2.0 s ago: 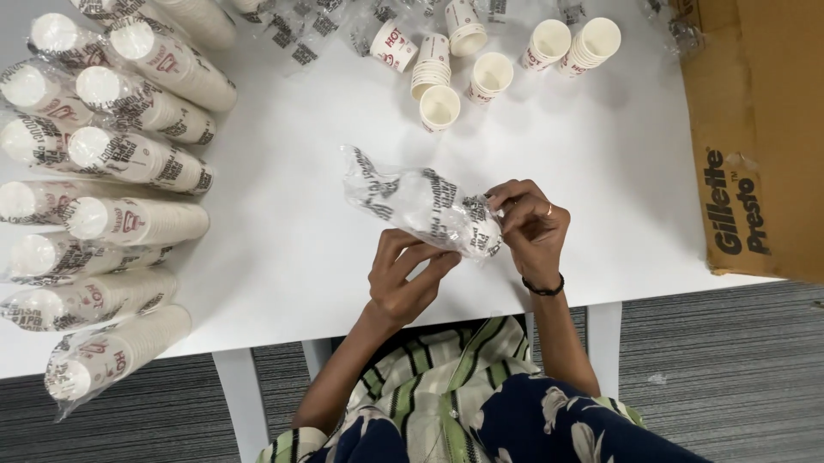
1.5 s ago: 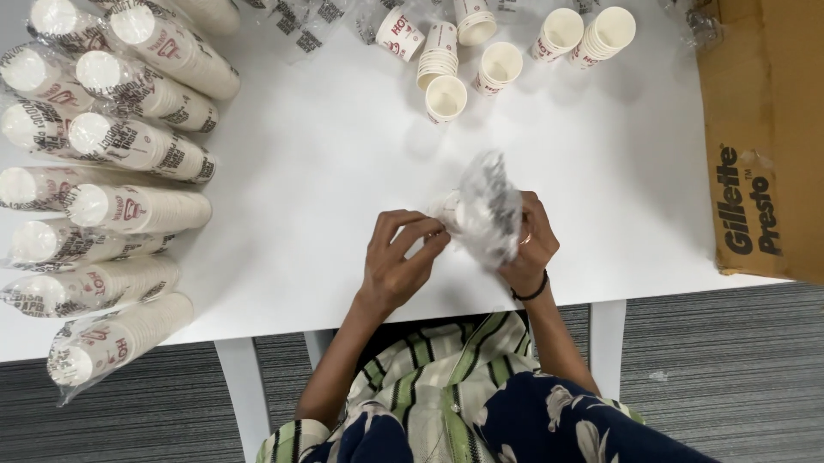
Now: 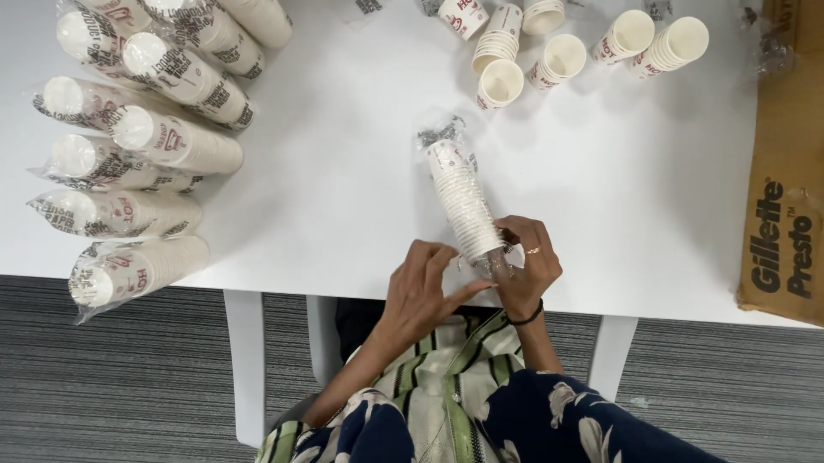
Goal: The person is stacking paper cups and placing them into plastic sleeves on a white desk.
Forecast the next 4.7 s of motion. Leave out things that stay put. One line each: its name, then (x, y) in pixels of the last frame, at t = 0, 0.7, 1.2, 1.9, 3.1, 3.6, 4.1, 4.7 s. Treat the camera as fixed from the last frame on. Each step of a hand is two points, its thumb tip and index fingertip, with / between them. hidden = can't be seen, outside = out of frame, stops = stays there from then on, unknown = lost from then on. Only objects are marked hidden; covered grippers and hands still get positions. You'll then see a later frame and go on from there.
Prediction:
paper cup stack in plastic sleeve: (462, 195) (482, 200) (472, 224) (478, 212) (429, 250) (160, 268) (141, 234) (147, 230)
white paper cup stack: (500, 84) (500, 84) (500, 84) (500, 84) (500, 84) (500, 84) (500, 84) (483, 99)
left hand: (486, 284)/(454, 249) (470, 295)/(497, 286) (456, 296)/(458, 253) (475, 274)/(485, 253) (432, 288)/(401, 242) (224, 247)/(169, 258) (206, 234)/(171, 238) (416, 230)/(414, 211)
right hand: (491, 240)/(501, 219) (496, 227)/(510, 218) (451, 252)/(448, 248) (453, 273)/(451, 266) (488, 305)/(491, 298) (444, 291)/(448, 287) (433, 284)/(437, 278) (451, 123)/(481, 68)

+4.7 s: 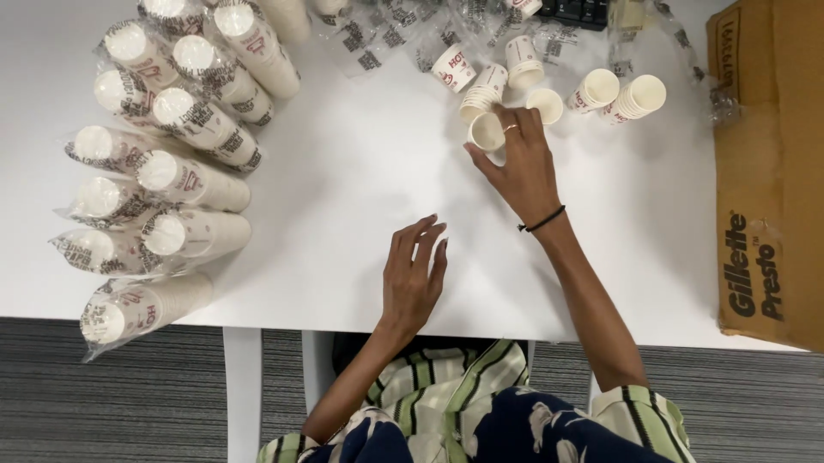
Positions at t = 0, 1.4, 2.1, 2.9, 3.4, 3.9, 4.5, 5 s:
white paper cup stack: (487, 132) (462, 271) (459, 281) (454, 270) (470, 264) (522, 256) (499, 254) (477, 260)
white paper cup with red print: (543, 107) (543, 107) (543, 107) (533, 122) (510, 148) (428, 248) (419, 268) (440, 274)
left hand: (440, 244)/(439, 226) (468, 287)/(458, 249) (479, 301)/(468, 261) (475, 281)/(463, 230) (477, 276)/(458, 226) (467, 265)/(433, 222) (486, 269)/(455, 236) (492, 278)/(479, 238)
right hand: (469, 149)/(496, 103) (485, 293)/(499, 254) (477, 302)/(489, 262) (527, 136)/(557, 103) (537, 171)/(575, 138) (496, 272)/(505, 227) (475, 281)/(488, 240) (470, 281)/(489, 243)

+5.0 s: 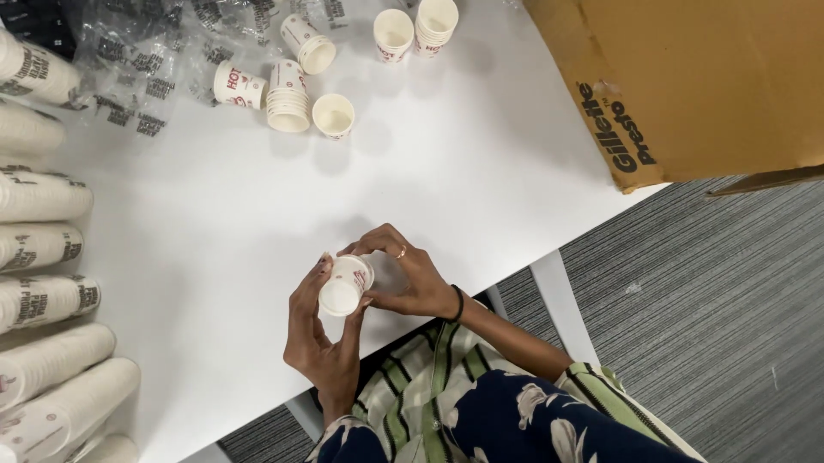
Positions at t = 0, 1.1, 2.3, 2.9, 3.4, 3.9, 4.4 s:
white paper cup stack: (349, 280) (343, 257) stops
few nested white paper cups: (333, 116) (333, 116) (309, 148) (319, 168) (350, 279) stops
short stack of paper cups: (288, 96) (288, 96) (288, 96) (288, 96) (267, 77) (274, 131) (242, 142)
left hand: (367, 295)/(327, 269) (369, 277)/(332, 249) (291, 180)/(306, 175) (286, 192)/(311, 192) (272, 116)/(243, 107) (242, 155)/(233, 147) (189, 160)/(216, 158)
right hand: (358, 300)/(354, 253) (323, 124)/(332, 42) (311, 175)/(294, 137) (304, 199)/(293, 159) (348, 314)/(316, 277) (316, 179)/(312, 96) (320, 176)/(311, 139)

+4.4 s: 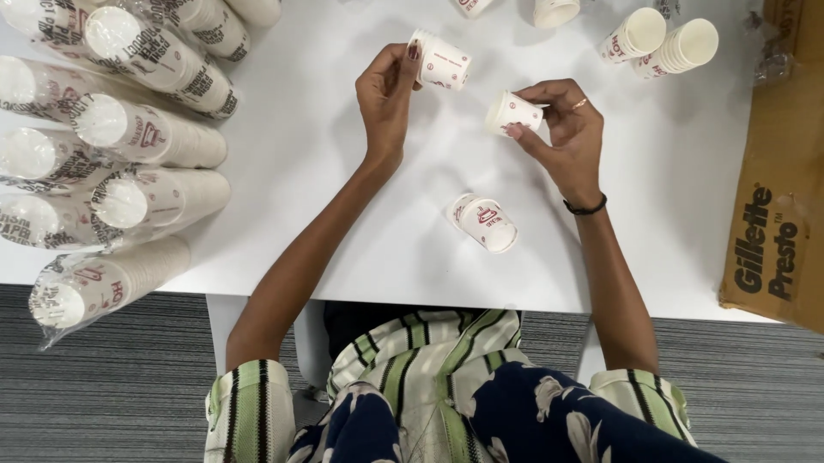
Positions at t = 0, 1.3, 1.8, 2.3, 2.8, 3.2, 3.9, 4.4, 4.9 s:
white paper cup stack: (474, 216) (474, 216) (474, 216) (474, 216) (474, 216) (474, 216) (467, 209) (500, 111) (501, 93)
short stack of paper cups: (439, 62) (502, 84) (514, 101) (515, 104) (523, 102) (541, 144) (482, 212) hidden hidden
paper cup printed HOT: (471, 5) (471, 5) (471, 5) (471, 5) (471, 5) (471, 5) (471, 5) outside (493, 0)
left hand: (414, 48)/(429, 61) (470, 94)/(480, 82) (478, 105)/(486, 93) (479, 111)/(487, 94) (477, 113)/(486, 99) (450, 82)/(466, 102) (426, 39)/outside outside (488, 42)/outside
right hand: (511, 129)/(529, 94) (481, 117)/(516, 46) (498, 119)/(519, 74) (506, 118)/(517, 78) (499, 123)/(535, 65) (509, 169)/(535, 96) (489, 237)/(458, 193) (486, 143)/(497, 92) (485, 121)/(511, 84)

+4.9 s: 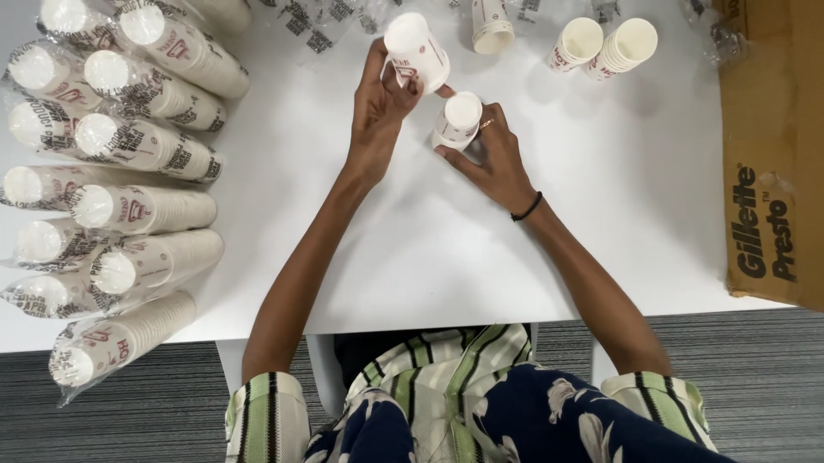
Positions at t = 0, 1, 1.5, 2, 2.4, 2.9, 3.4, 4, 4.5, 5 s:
white paper cup stack: (456, 123) (463, 122) (473, 144) (475, 149) (468, 153) (468, 153) (470, 143) (468, 138) (425, 145) (425, 145)
paper cup printed HOT: (416, 51) (466, 113) hidden hidden hidden hidden hidden hidden hidden hidden
few nested white paper cups: (575, 44) (575, 44) (582, 61) (588, 77) (506, 102) (511, 94) (479, 143) hidden hidden hidden
short stack of paper cups: (623, 48) (623, 48) (623, 48) (623, 48) (623, 48) (623, 48) (623, 48) (628, 33) (558, 66) (446, 111)
left hand: (417, 88)/(407, 38) (461, 151)/(464, 102) (472, 174)/(482, 124) (460, 155)/(485, 130) (465, 129)/(464, 74) (458, 121)/(457, 68) (463, 190)/(484, 98) (471, 188)/(495, 106) (460, 118)/(462, 69) (468, 130)/(465, 92)
right hand: (442, 152)/(459, 115) (534, 92)/(549, 73) (566, 91)/(567, 81) (559, 107)/(591, 63) (492, 122)/(535, 86) (489, 127)/(515, 80) (472, 170)/(480, 116) (612, 46)/(660, 17) (575, 69)/(600, 50) (460, 143)/(474, 90)

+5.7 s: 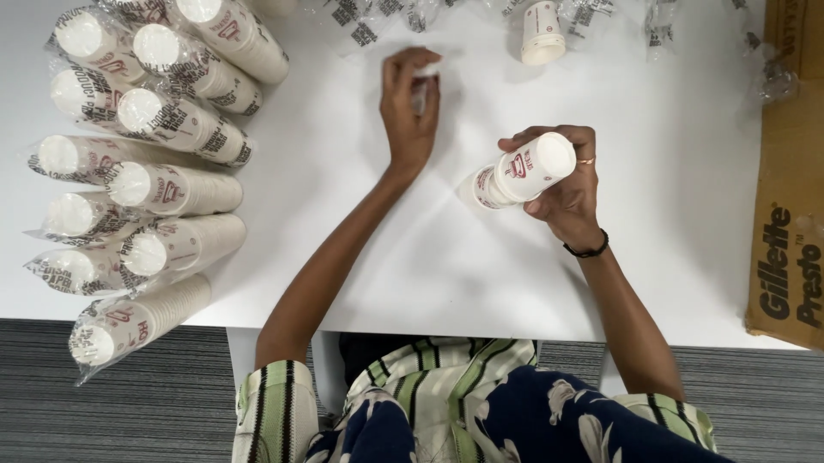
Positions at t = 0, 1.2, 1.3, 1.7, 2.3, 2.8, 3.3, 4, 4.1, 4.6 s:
short stack of paper cups: (536, 166) (512, 110) (512, 110) (512, 110) (512, 110) (512, 110) (512, 110) (512, 110) (512, 110) hidden
clear printed plastic sleeve: hidden hidden hidden (386, 140) (570, 270) (572, 335) (556, 343) (472, 313) (471, 282) (514, 84)
left hand: (433, 78)/(439, 55) outside/(348, 11) outside/(336, 7) (269, 170)/(285, 157) (488, 367)/(484, 343) (491, 311)/(496, 273) (471, 263)/(469, 235) (478, 244)/(467, 239) (484, 217)/(477, 211) (475, 88)/(481, 85)
right hand: (525, 199)/(555, 134) (473, 175)/(563, 97) (476, 173)/(558, 96) (511, 179)/(551, 126) (581, 264)/(594, 230) (525, 250)/(524, 246) (505, 234)/(502, 231) (508, 223)/(514, 217) (534, 192)/(541, 190) (537, 95)/(539, 95)

